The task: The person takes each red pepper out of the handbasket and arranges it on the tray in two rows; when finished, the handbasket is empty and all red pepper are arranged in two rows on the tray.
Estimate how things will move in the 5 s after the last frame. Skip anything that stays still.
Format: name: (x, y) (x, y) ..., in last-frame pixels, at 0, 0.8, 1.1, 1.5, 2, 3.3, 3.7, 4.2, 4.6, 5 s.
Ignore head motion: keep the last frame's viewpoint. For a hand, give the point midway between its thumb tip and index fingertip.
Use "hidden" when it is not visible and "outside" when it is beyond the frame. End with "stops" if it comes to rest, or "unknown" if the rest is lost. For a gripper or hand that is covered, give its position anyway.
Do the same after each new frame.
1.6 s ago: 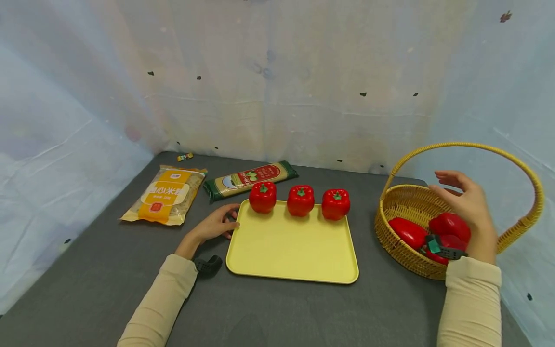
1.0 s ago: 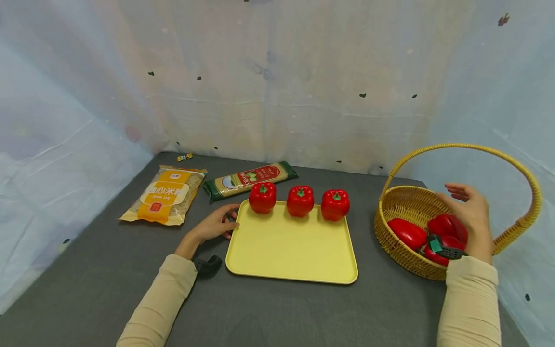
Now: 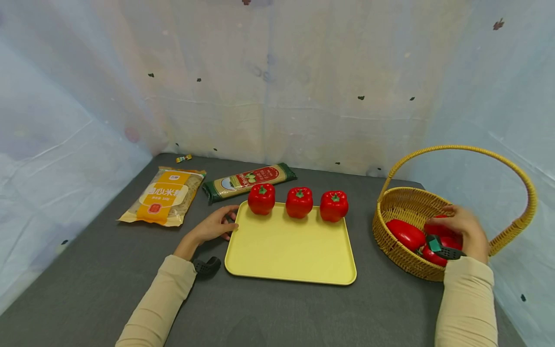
red bell pepper: (443, 228) (437, 222) (437, 218) (431, 202) (421, 199) (298, 188) (287, 194) (265, 212) (260, 220) (259, 221)
right hand: (436, 214) (432, 216) (434, 206) (432, 195) (425, 194) (296, 185) (283, 192) (264, 209) (259, 218) (258, 219)

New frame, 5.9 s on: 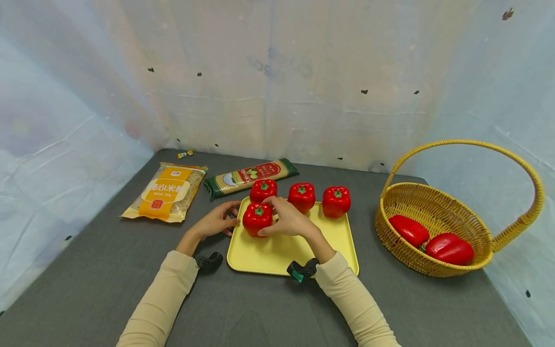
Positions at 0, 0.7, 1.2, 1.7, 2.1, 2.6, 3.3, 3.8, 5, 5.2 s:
red bell pepper: (409, 230) (409, 230) (409, 230) (409, 230) (409, 230) (409, 230) (409, 230) (408, 230) (407, 223) (407, 217)
right hand: (257, 218) (266, 217) (294, 216) (352, 208) (384, 197) (393, 193) (400, 207) (400, 220) (401, 213) (401, 209)

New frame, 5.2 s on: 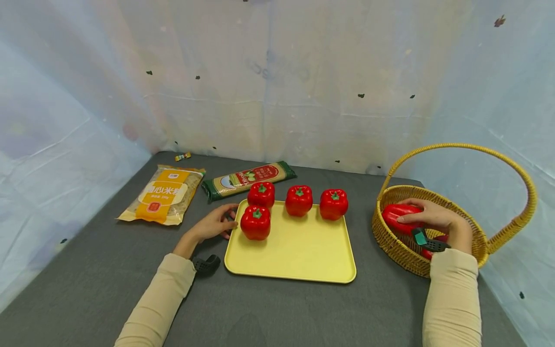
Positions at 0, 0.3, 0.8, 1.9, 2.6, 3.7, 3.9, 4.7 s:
red bell pepper: (403, 219) (404, 211) (409, 202) (325, 206) (300, 221) (297, 224) stops
right hand: (397, 211) (399, 204) (405, 194) (315, 205) (294, 220) (291, 226) (294, 226) (305, 220)

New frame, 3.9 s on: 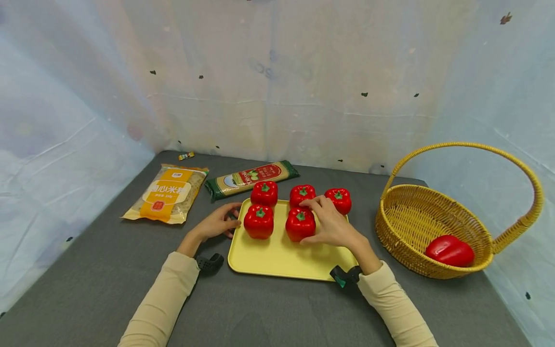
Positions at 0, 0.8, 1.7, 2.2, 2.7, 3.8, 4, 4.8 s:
red bell pepper: (450, 251) (450, 251) (450, 251) (450, 251) (450, 251) (445, 249) (440, 246) (443, 233)
right hand: (297, 225) (308, 220) (397, 207) (426, 206) (429, 217) (427, 238) (429, 235) (436, 223)

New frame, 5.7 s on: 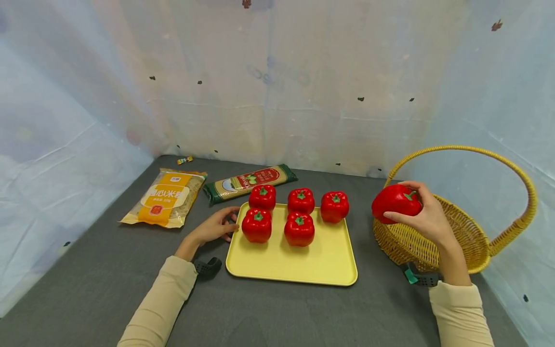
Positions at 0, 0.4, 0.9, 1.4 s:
red bell pepper: (397, 204) (366, 213) (345, 222) (337, 228)
right hand: (393, 199) (357, 209) (339, 220) (333, 227)

